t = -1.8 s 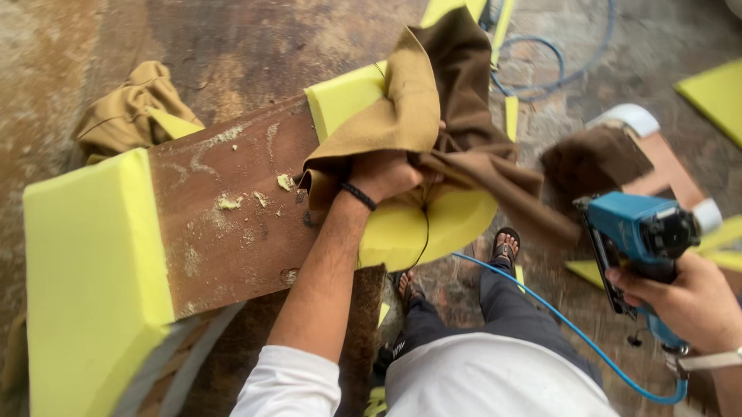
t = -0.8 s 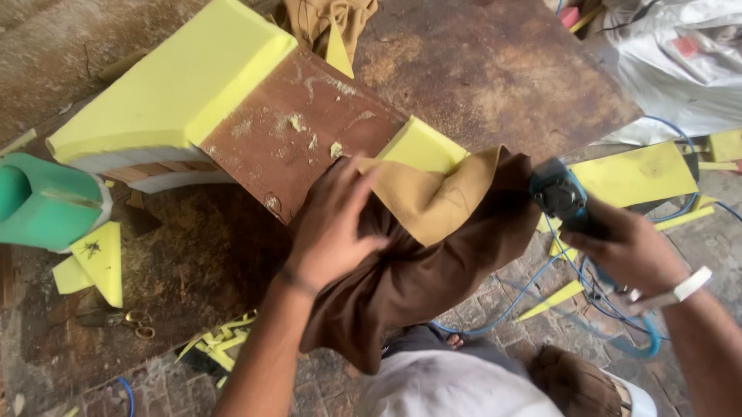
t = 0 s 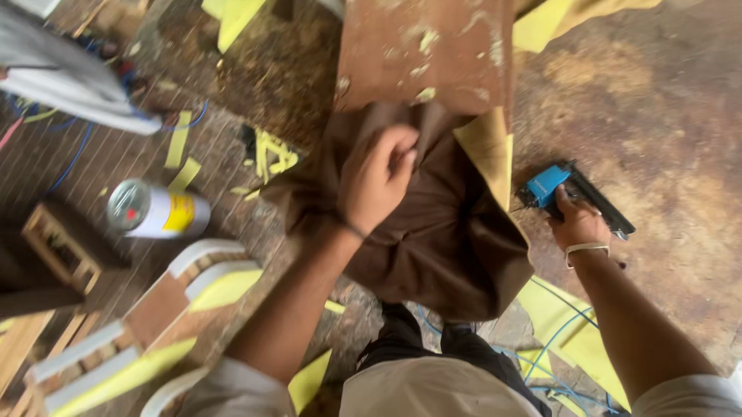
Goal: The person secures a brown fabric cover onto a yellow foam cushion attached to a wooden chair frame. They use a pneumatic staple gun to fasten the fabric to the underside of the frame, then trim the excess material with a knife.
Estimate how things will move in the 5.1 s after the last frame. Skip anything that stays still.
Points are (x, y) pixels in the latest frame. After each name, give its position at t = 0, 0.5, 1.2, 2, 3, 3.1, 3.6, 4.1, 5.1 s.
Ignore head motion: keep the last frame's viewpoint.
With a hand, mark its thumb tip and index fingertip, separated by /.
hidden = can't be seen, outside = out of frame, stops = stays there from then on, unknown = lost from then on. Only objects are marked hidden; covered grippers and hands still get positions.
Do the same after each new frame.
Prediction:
brown fabric cover: (423, 220) (414, 212) (416, 183) (412, 190) (416, 207) (405, 213) (407, 202) (415, 175) (400, 170)
black thread: hidden hidden hidden hidden hidden hidden (427, 263) (412, 247) (412, 247)
left hand: (409, 157)/(407, 142) (405, 305)/(410, 291) (435, 288)/(432, 262) (417, 258)/(403, 249) (407, 291)/(411, 278) (407, 291)/(412, 279) (423, 292)/(418, 289) (411, 242)/(414, 232) (399, 226)/(413, 220)
right hand: (545, 220)/(554, 185) (442, 352)/(431, 282) (448, 204)/(441, 199) (427, 237)/(416, 207) (482, 300)/(468, 286) (457, 269)/(447, 254) (436, 236)/(429, 214) (423, 235)/(432, 199) (426, 247)/(476, 257)

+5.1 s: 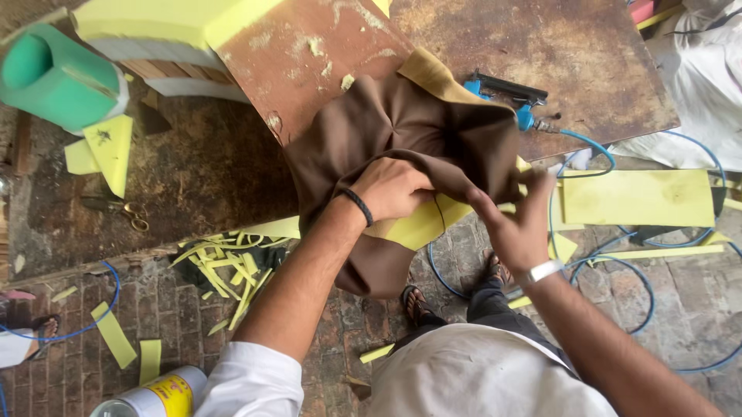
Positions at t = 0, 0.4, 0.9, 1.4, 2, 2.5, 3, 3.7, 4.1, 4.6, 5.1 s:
blue pneumatic staple gun: (507, 101) (507, 101) (507, 101) (507, 101) (507, 101) (508, 104) (601, 165) (452, 204) (448, 203) (467, 207) (477, 217)
brown fabric cover: (400, 145) (366, 140) (372, 137) (382, 133) (387, 127) (405, 132) (395, 132) (371, 137) (378, 138) stops
black thread: (439, 212) (439, 212) (440, 200) (441, 187) (441, 216) (431, 223) (439, 218) (454, 215) hidden hidden hidden
left hand: (429, 190)/(436, 178) (429, 187)/(459, 150) (432, 188)/(431, 98) (432, 187)/(457, 165) (435, 196)/(442, 174) (435, 194)/(444, 183) (433, 197)/(443, 181) (415, 201)/(427, 182) (416, 196)/(430, 188) (415, 198)/(435, 182) (419, 195)/(441, 180)
right hand: (471, 181)/(513, 161) (448, 80)/(467, 19) (425, 189)/(451, 177) (443, 194)/(445, 187) (530, 161)/(522, 161) (504, 136)/(511, 105) (580, 193)/(589, 178) (448, 229)/(471, 247) (451, 227)/(466, 242) (469, 234)/(477, 242) (465, 232)/(477, 245)

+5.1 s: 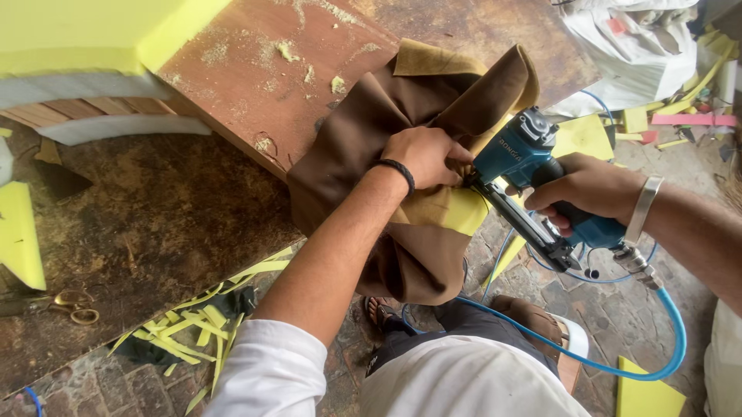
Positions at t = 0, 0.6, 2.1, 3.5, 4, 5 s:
blue pneumatic staple gun: (537, 182) (527, 168) (575, 109) (480, 104) stops
brown fabric cover: (394, 133) (392, 140) (386, 195) (437, 204) (435, 193) (427, 243)
black thread: hidden hidden hidden hidden (374, 152) (350, 123)
left hand: (456, 181)/(471, 160) (459, 186)/(458, 166) (446, 163)/(432, 148) (430, 173)/(400, 159) (415, 172)/(407, 163) (420, 134)/(399, 147)
right hand: (528, 201)/(545, 209) (520, 190)/(538, 199) (557, 129)/(553, 114) (433, 138)/(409, 146) (431, 125)/(431, 122) (264, 59)/(294, 60)

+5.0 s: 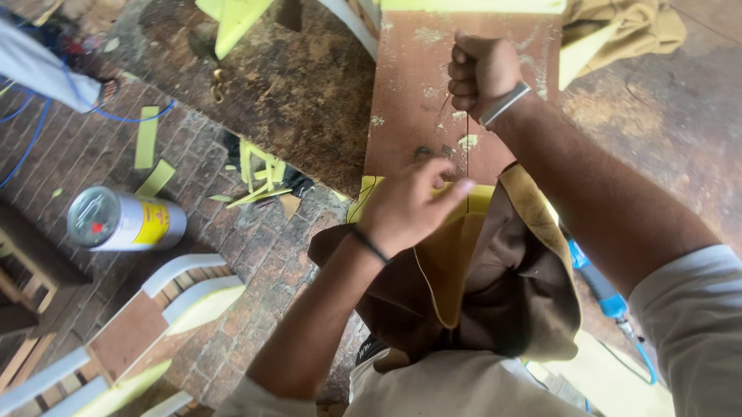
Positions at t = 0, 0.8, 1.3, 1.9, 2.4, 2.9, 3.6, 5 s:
blue pneumatic staple gun: (595, 278) (595, 278) (595, 278) (595, 278) (603, 241) (634, 259) (504, 276) (517, 278)
black thread: (467, 145) (455, 118) (481, 139) (487, 139) (478, 127) (480, 132) (476, 138) (467, 111)
left hand: (482, 206)/(464, 197) (443, 196)/(440, 200) (452, 204)/(463, 200) (462, 195)/(463, 190) (449, 185)/(448, 182) (454, 185)/(453, 186) (453, 186)/(453, 185) (468, 163)/(470, 157)
right hand: (464, 36)/(480, 58) (479, 29)/(481, 59) (455, 217)/(468, 215) (474, 220)/(480, 211) (558, 260)/(605, 246) (585, 281)/(606, 296) (480, 285)/(489, 299) (483, 281)/(495, 278)

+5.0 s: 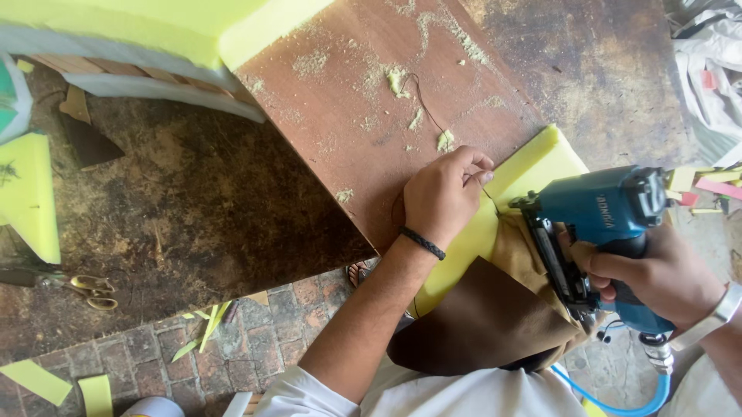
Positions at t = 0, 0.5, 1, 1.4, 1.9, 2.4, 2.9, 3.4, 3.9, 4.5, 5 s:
blue pneumatic staple gun: (597, 237) (570, 244) (574, 215) (582, 224) (570, 230) (560, 220) (623, 172) (542, 127) (541, 141) stops
large brass-handled scissors: (60, 281) (60, 281) (60, 281) (60, 281) (60, 281) (60, 281) (60, 281) (60, 281) (60, 281) (60, 281) (20, 312)
wooden chair frame with yellow foam: (383, 98) (383, 98) (383, 98) (383, 98) (383, 98) (383, 98) (383, 98) (368, 116) (362, 110) (349, 88) (348, 89)
black thread: (431, 116) (433, 118) (448, 114) (501, 196) (382, 145) (370, 140) (412, 163) (354, 182) stops
left hand: (487, 171)/(484, 165) (490, 171)/(484, 165) (495, 170)/(488, 164) (497, 170)/(491, 163) (486, 169)/(480, 162) (482, 164)/(478, 159) (466, 173)/(458, 162) (381, 282)/(339, 275) (388, 295)/(355, 276) (163, 244)/(155, 242) (78, 299)/(73, 305)
right hand: (583, 266)/(586, 253) (573, 272)/(592, 279) (580, 251)/(600, 252) (592, 255)/(601, 250) (586, 263)/(599, 260) (564, 254)/(583, 265) (610, 212)/(618, 207) (527, 155)/(525, 114) (514, 211)/(516, 144) (460, 211)/(472, 161) (469, 205)/(483, 154)

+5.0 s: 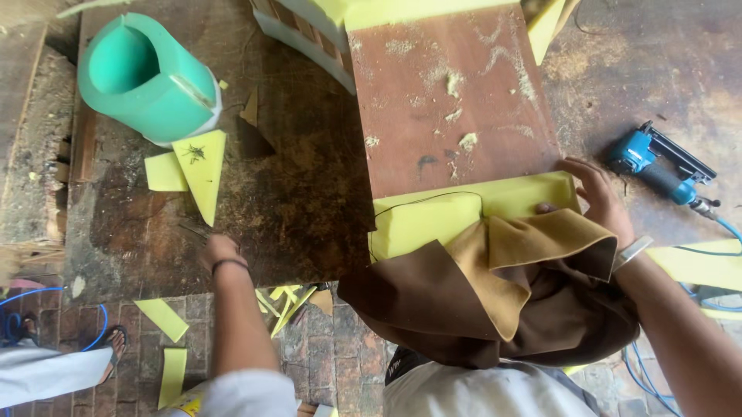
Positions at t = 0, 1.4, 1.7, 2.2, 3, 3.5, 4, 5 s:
large brass-handled scissors: (203, 235) (528, 325) (521, 311) (649, 298) (633, 317) (620, 337) (617, 345) (619, 323)
brown fabric cover: (493, 295) (493, 295) (493, 295) (478, 306) (450, 242) (435, 242) (441, 248) (437, 232)
black thread: (441, 196) (425, 188) hidden hidden hidden hidden hidden hidden
left hand: (232, 239)/(228, 243) (433, 187)/(436, 187) (426, 183)/(431, 180) (458, 284)/(457, 286) (499, 280)/(505, 254) (552, 263)/(543, 251) (534, 245)/(530, 246) (443, 342)/(443, 329)
right hand: (546, 205)/(563, 161) (562, 342)/(547, 383) (534, 352)/(542, 379) (647, 350)/(635, 365) (643, 362)/(648, 379) (648, 367)/(639, 396) (649, 361)/(641, 399) (641, 367)/(640, 380)

